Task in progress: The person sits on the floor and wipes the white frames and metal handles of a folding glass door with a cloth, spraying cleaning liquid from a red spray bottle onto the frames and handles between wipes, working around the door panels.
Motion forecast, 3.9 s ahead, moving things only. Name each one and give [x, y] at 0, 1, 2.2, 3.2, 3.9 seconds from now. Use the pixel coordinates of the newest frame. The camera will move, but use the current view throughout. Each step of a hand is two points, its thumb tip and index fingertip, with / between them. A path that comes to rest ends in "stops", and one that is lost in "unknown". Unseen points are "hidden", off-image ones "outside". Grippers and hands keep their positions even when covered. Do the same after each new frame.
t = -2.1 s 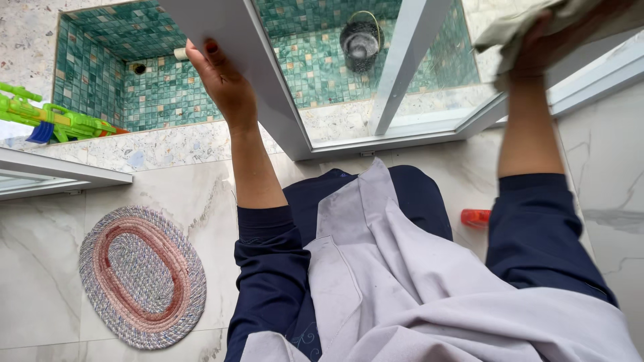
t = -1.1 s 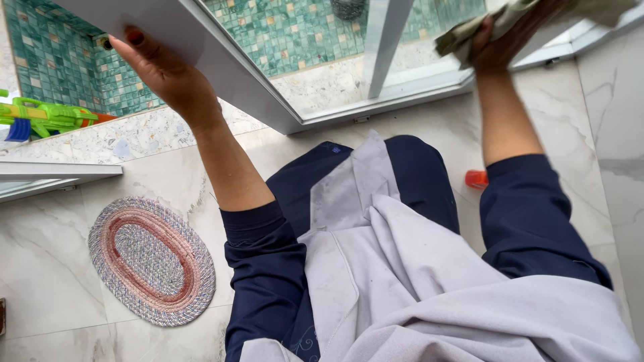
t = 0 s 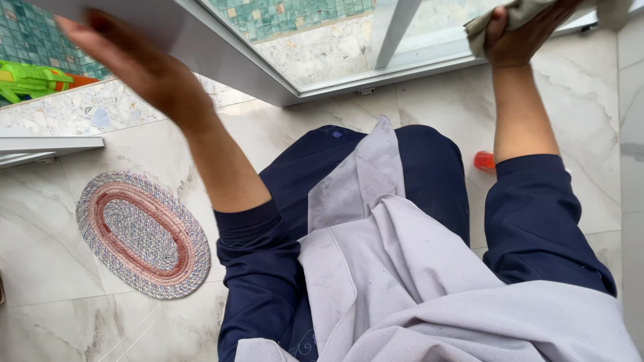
pale green cloth: [513, 18] [460, 44] hidden [392, 81] [368, 76]
white-framed glass door panel: [332, 40] [340, 48] [347, 52] [348, 54] [351, 57]
left hand: [122, 45]/[76, 24] [249, 76]/[226, 64] [250, 76]/[226, 68] [251, 73]/[231, 65] [254, 74]/[235, 67]
right hand: [497, 3]/outside [430, 57]/[429, 52] unknown

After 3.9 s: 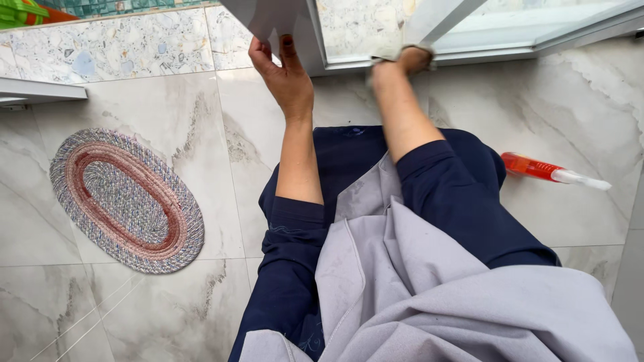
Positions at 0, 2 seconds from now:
pale green cloth: [402, 54] outside
white-framed glass door panel: [402, 28] outside
left hand: [287, 33]/[262, 22] [294, 45]/[276, 25]
right hand: [432, 38]/[421, 20] outside

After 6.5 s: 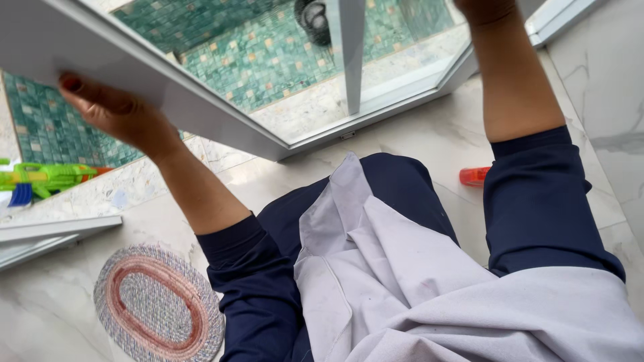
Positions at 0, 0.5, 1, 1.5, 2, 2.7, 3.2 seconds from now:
pale green cloth: hidden [444, 65] [247, 104] [441, 88] [443, 92] [274, 150] [91, 77]
white-framed glass door panel: [302, 65] [285, 73] [278, 73] [261, 81] [250, 98] [280, 80] outside
left hand: [75, 95]/[73, 59] [78, 96]/[54, 73] [55, 107]/[37, 80] [31, 117]/[57, 102] [73, 119]/[71, 108] [72, 84]/[41, 68] [116, 96]/[75, 104]

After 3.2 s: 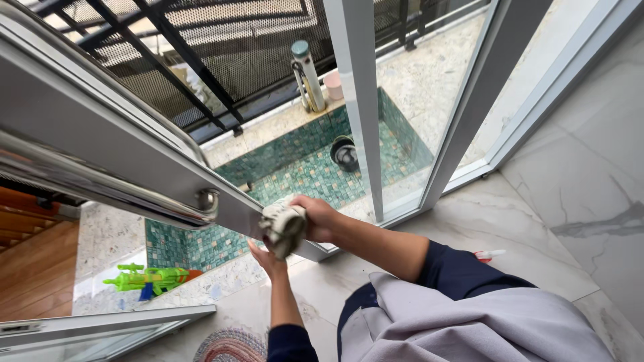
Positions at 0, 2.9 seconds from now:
pale green cloth: [284, 227] outside
white-framed glass door panel: [312, 111] [210, 7]
left hand: [268, 228]/[244, 233] [109, 127]/[50, 104]
right hand: [292, 200]/[278, 206] outside

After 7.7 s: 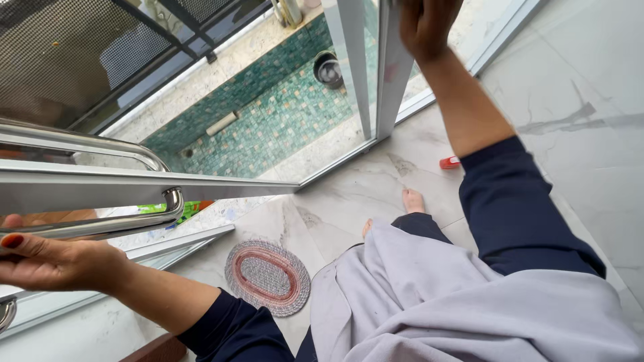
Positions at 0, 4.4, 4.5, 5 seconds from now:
pale green cloth: hidden [425, 183] [419, 186] [392, 224]
red spray bottle: [450, 163] [418, 176] [411, 181] [394, 240]
white-framed glass door panel: [231, 90] [254, 92] [255, 141] [255, 141]
left hand: [18, 244]/[9, 228] [200, 204]/[112, 244] [247, 199]/[181, 210] [393, 222]/[381, 208]

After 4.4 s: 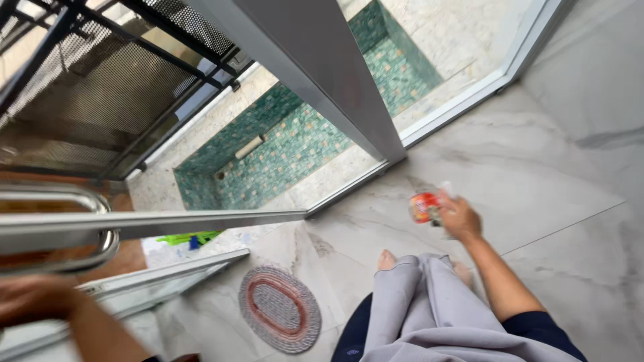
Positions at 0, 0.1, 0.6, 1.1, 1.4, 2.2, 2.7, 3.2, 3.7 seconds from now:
pale green cloth: [439, 213] [428, 218] [366, 272] [373, 199] [377, 158] [76, 179] [219, 201] [228, 208] [237, 215]
red spray bottle: [426, 206] [413, 212] [375, 278] [271, 344] outside [245, 322] [196, 338] [186, 312] [196, 322]
white-framed glass door panel: [201, 121] [207, 173] stops
left hand: [122, 246]/outside [185, 239]/[93, 254] [383, 265]/[371, 246] [274, 332]/[270, 328] [236, 349]/[236, 349] [223, 315]/[235, 312] [183, 328]/[193, 325] [177, 302]/[186, 298] [189, 310]/[194, 307]
right hand: [437, 206]/[436, 192] [425, 210]/[420, 197] [355, 256]/[332, 242] unknown

